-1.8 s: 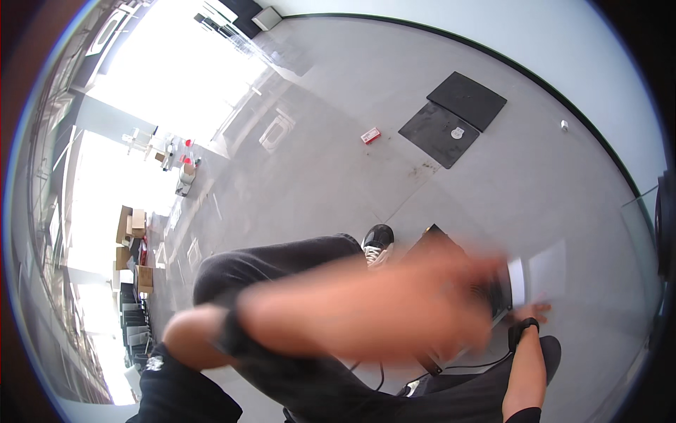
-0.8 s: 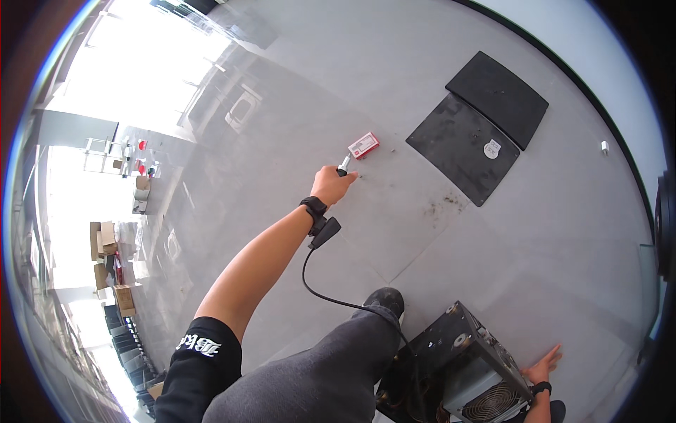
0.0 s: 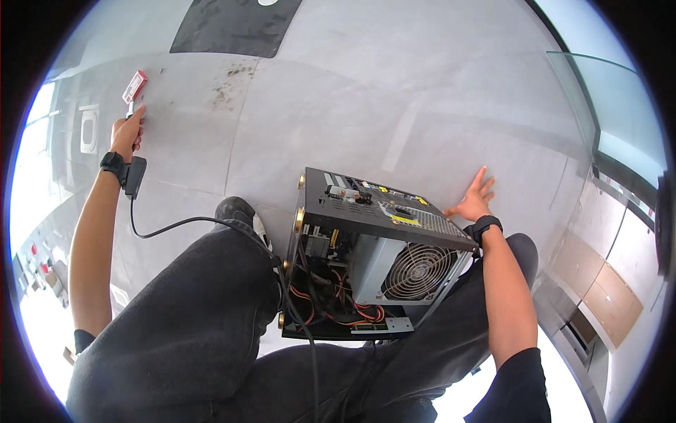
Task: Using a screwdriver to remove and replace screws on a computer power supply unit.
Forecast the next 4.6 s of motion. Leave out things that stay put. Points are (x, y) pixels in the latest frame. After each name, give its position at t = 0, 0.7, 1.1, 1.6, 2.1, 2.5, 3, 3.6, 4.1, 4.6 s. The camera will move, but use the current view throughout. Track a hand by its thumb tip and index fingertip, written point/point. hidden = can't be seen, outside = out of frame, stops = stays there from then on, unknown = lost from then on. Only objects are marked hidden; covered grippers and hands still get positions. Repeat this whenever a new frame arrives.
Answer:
black and silver electric screwdriver: (130, 114) (126, 119) (133, 112) (242, 176) (134, 102) (169, 107) (215, 147) (149, 74) (92, 90) hidden
left hand: (144, 105)/(141, 122) (140, 117)/(139, 119) (146, 108)/(143, 113) (243, 179)/(243, 170) (144, 99)/(137, 107) (183, 110)/(177, 112) (216, 153)/(215, 147) (162, 70)/(152, 82) (98, 72)/(115, 62) unknown
right hand: (443, 215)/(486, 167) (453, 214)/(488, 169) (453, 214)/(489, 169) (452, 215)/(488, 170) (452, 218)/(490, 173) (453, 219)/(489, 173) (452, 219)/(490, 172) (444, 218)/(483, 173) (440, 211)/(481, 164) (449, 173)/(472, 149)

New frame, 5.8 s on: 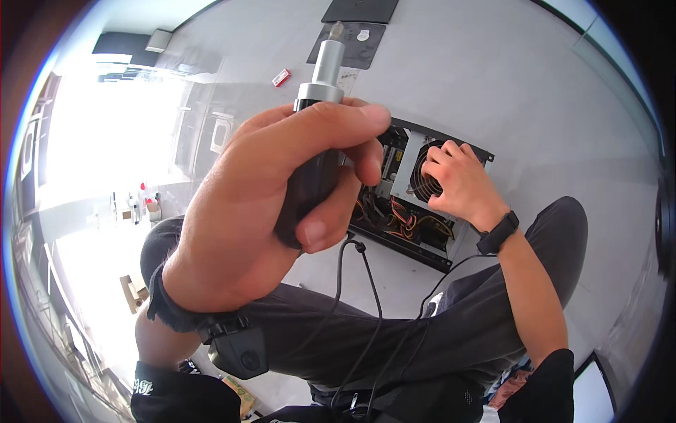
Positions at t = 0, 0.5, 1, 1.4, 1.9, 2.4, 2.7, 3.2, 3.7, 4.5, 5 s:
black and silver electric screwdriver: (316, 137) (320, 147) (341, 143) (344, 146) (342, 148) (347, 150) (347, 149) (345, 148) (341, 144) (371, 157) (433, 214)
left hand: (349, 101)/(359, 136) (356, 112)/(360, 148) (381, 112)/(383, 150) (386, 111)/(389, 149) (384, 108)/(382, 154) (384, 111)/(387, 158) (387, 110)/(386, 160) (383, 107)/(383, 156) (381, 108)/(380, 156) (411, 164)/(407, 180) (453, 242)/(436, 249)
right hand: (439, 195)/(434, 178) (432, 188)/(431, 174) (422, 191)/(423, 190) (417, 190)/(424, 189) (421, 188)/(425, 190) (414, 189)/(420, 186) (416, 188)/(420, 186) (418, 187)/(420, 186) (414, 186)/(420, 186) (409, 190)/(418, 185) (433, 179)/(430, 176)

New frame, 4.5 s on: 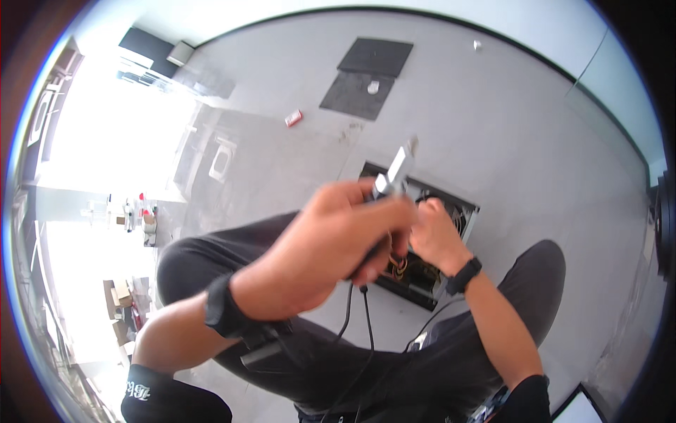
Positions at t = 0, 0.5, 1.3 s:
black and silver electric screwdriver: (382, 206) (424, 255) (488, 284)
left hand: (412, 214)/(407, 225) (440, 277)/(425, 284) (434, 335)/(414, 329)
right hand: (402, 236)/(411, 233) (425, 228)/(423, 225) (523, 266)/(512, 263)

